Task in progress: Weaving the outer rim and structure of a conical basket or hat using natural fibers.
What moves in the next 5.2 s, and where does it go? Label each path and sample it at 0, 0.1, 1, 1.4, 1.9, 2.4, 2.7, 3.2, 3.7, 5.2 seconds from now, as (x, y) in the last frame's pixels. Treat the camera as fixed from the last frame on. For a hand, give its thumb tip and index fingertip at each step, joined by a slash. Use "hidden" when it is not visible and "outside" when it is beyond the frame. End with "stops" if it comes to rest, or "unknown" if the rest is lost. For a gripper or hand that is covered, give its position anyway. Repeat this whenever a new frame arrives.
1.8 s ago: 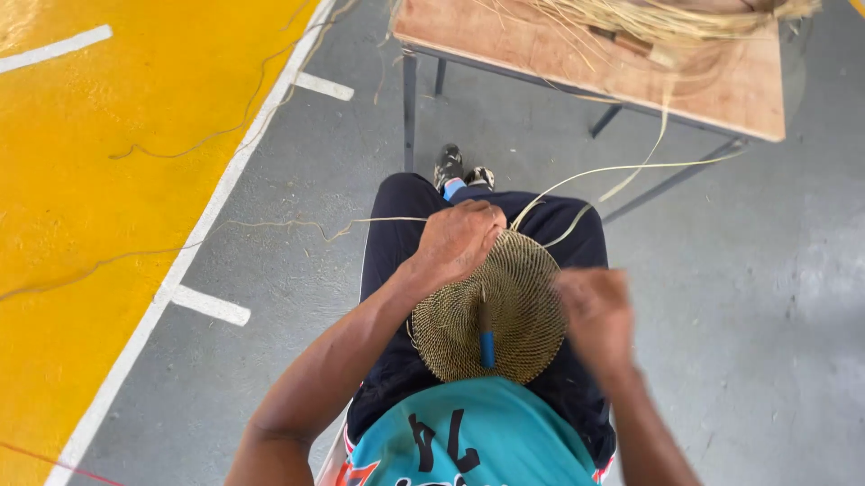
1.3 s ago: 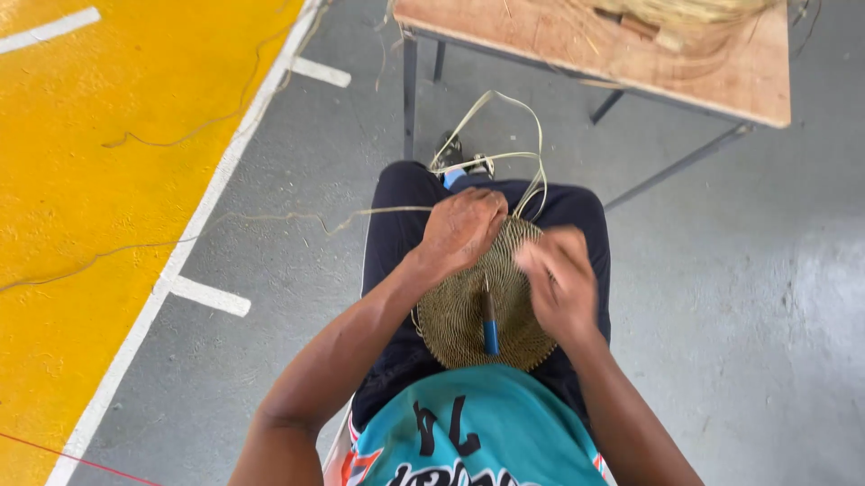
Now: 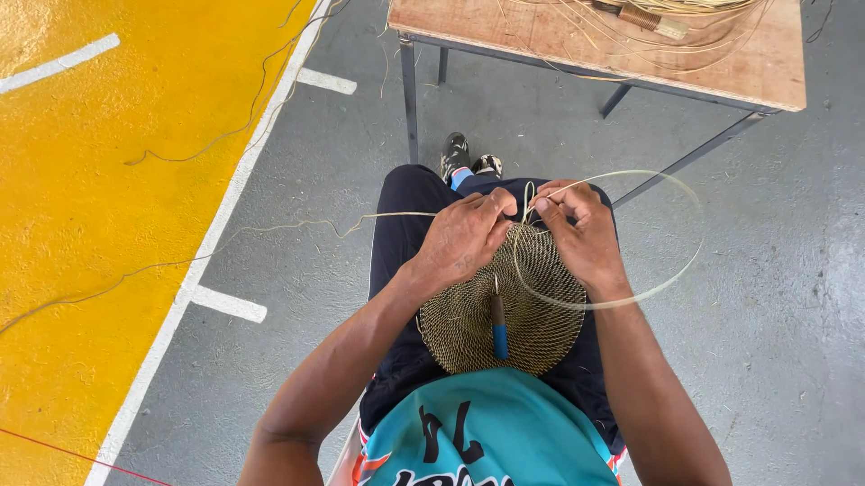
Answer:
pale weaving fiber strand: (696, 216) (636, 191) (698, 226) (694, 228) (663, 223) (611, 279) (662, 263) (629, 285) (626, 280) (628, 277)
left hand: (509, 223)/(506, 213) (507, 222)/(503, 213) (508, 228)/(498, 214) (510, 228)/(501, 212) (509, 225)/(518, 219) (514, 224)/(515, 221) (516, 225)/(517, 220) (513, 223)/(516, 220) (515, 225)/(516, 220) (514, 234)/(532, 219)
right hand: (539, 202)/(537, 204) (565, 189)/(561, 195) (530, 209)/(530, 216) (527, 211)/(522, 220) (563, 287)/(566, 268) (511, 375)/(497, 356) (550, 268)/(554, 246) (511, 265)/(512, 257) (518, 254)/(528, 246) (522, 251)/(527, 236)

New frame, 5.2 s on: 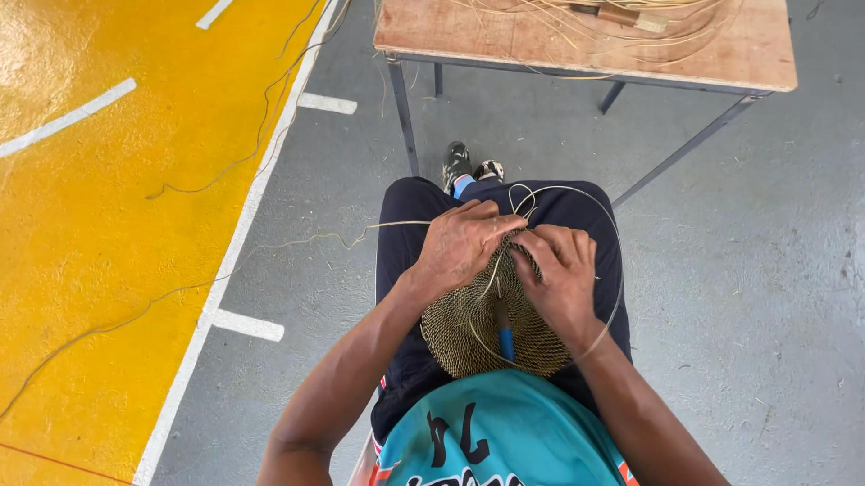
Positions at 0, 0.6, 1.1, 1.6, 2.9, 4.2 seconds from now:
pale weaving fiber strand: (622, 270) (693, 254) (749, 254) (466, 334) (536, 172) (605, 209)
left hand: (505, 237)/(521, 221) (507, 230)/(524, 213) (506, 235)/(518, 224) (526, 223)/(526, 209) (506, 229)/(499, 232) (507, 229)/(501, 228)
right hand: (515, 253)/(517, 238) (525, 344)/(522, 338) (591, 273)/(594, 264) (535, 226)/(545, 220) (517, 236)/(522, 234) (525, 189)/(521, 182)

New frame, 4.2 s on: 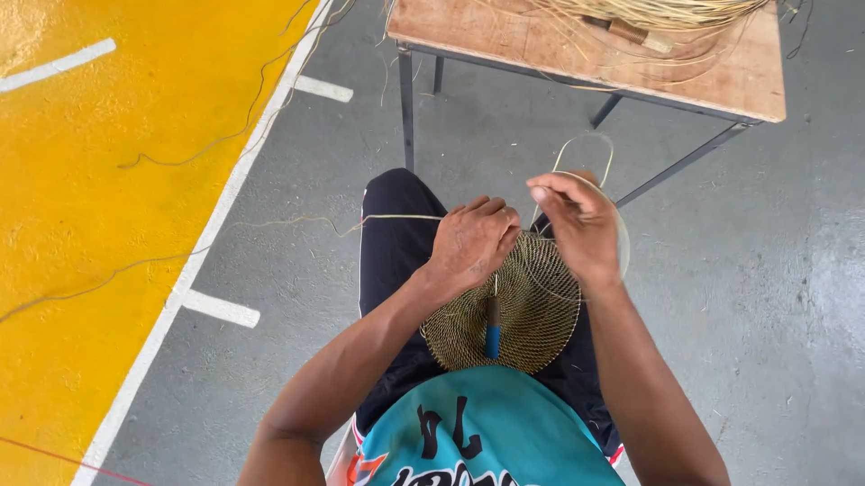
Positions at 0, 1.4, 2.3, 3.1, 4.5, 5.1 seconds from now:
round woven basket: (501, 301) (505, 301) (507, 304) (515, 290) (522, 297) (524, 296)
blue-handled awl: (493, 324) (493, 324) (493, 324) (508, 292) (507, 283) (497, 287)
pale weaving fiber strand: (615, 216) (641, 279) (655, 255) (566, 170) (567, 157) (568, 171)
left hand: (515, 228)/(509, 227) (518, 233)/(509, 235) (518, 236)/(509, 236) (488, 222)/(484, 223) (496, 231)/(492, 231) (493, 228)/(492, 227)
right hand: (539, 190)/(535, 182) (534, 222)/(533, 230) (528, 232)/(526, 230) (494, 297)/(509, 278) (511, 253)/(495, 249) (499, 266)/(489, 258)

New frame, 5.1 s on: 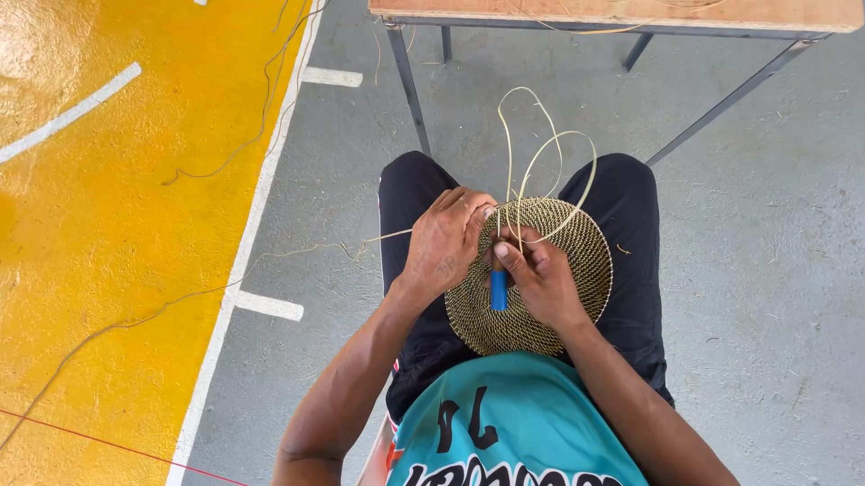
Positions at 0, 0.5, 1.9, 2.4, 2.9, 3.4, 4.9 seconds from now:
blue-handled awl: (499, 270) (497, 270) (497, 278) (497, 275) (491, 279) (505, 267) (487, 255)
pale weaving fiber strand: (568, 134) (564, 132) (562, 133) (562, 132) (558, 133) (545, 130) (545, 130)
left hand: (488, 208)/(489, 206) (489, 208)/(486, 209) (488, 206)/(482, 212) (486, 208)/(482, 212) (483, 207)/(485, 208) (471, 248)/(454, 225) (467, 244)/(464, 219)
right hand: (501, 247)/(492, 239) (499, 245)/(492, 235) (494, 254)/(487, 243) (505, 244)/(485, 241) (489, 254)/(480, 246) (502, 243)/(497, 222) (488, 264)/(482, 229)

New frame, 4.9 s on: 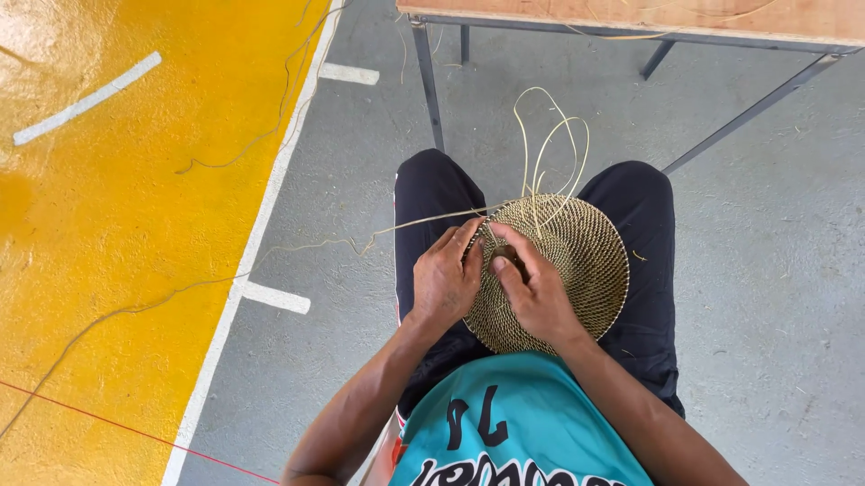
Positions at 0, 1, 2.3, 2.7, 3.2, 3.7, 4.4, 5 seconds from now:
round woven basket: (545, 274) (545, 271) (552, 271) (552, 272) (550, 270) (531, 263) (533, 265) (524, 273)
blue-handled awl: (499, 252) (491, 253) (498, 254) (499, 251) (499, 248) (522, 288) stops
pale weaving fiber strand: (570, 119) (570, 119) (570, 119) (570, 119) (570, 119) (570, 119) (608, 112) (611, 135)
left hand: (479, 240)/(477, 216) (478, 240)/(476, 214) (487, 241)/(488, 212) (487, 242)/(488, 212) (486, 236)/(487, 207) (485, 219)/(486, 193) (539, 192)/(531, 189) (534, 197)/(529, 192)
right hand: (499, 262)/(494, 227) (492, 260)/(488, 232) (497, 266)/(498, 230) (499, 264)/(493, 229) (500, 254)/(496, 230) (577, 224)/(591, 201) (563, 248)/(564, 243) (554, 236)/(552, 228)

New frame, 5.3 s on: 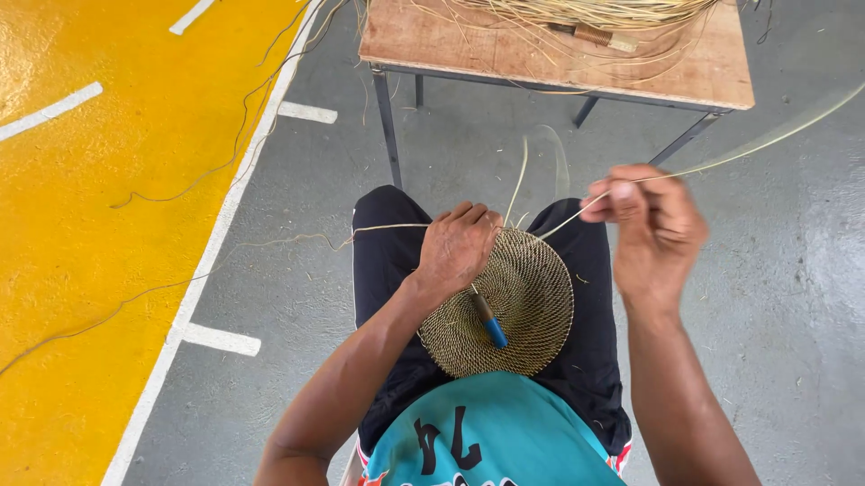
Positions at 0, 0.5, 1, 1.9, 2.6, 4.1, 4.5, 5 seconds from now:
pale weaving fiber strand: (689, 171) (690, 241) (528, 264) (630, 225) (643, 228) (646, 293) (564, 349) (548, 405)
left hand: (497, 230)/(491, 227) (497, 232)/(491, 230) (495, 236)/(497, 224) (502, 237)/(501, 223) (506, 239)/(500, 233) (501, 226)/(492, 227) (496, 229)/(492, 225) (497, 232)/(505, 215)
right hand: (632, 187)/(629, 175) (819, 201)/(793, 207) (520, 209)/(518, 198) (522, 217)/(519, 223) (513, 230)/(511, 230) (497, 296)/(507, 252) (500, 248)/(500, 231) (493, 283)/(490, 278)

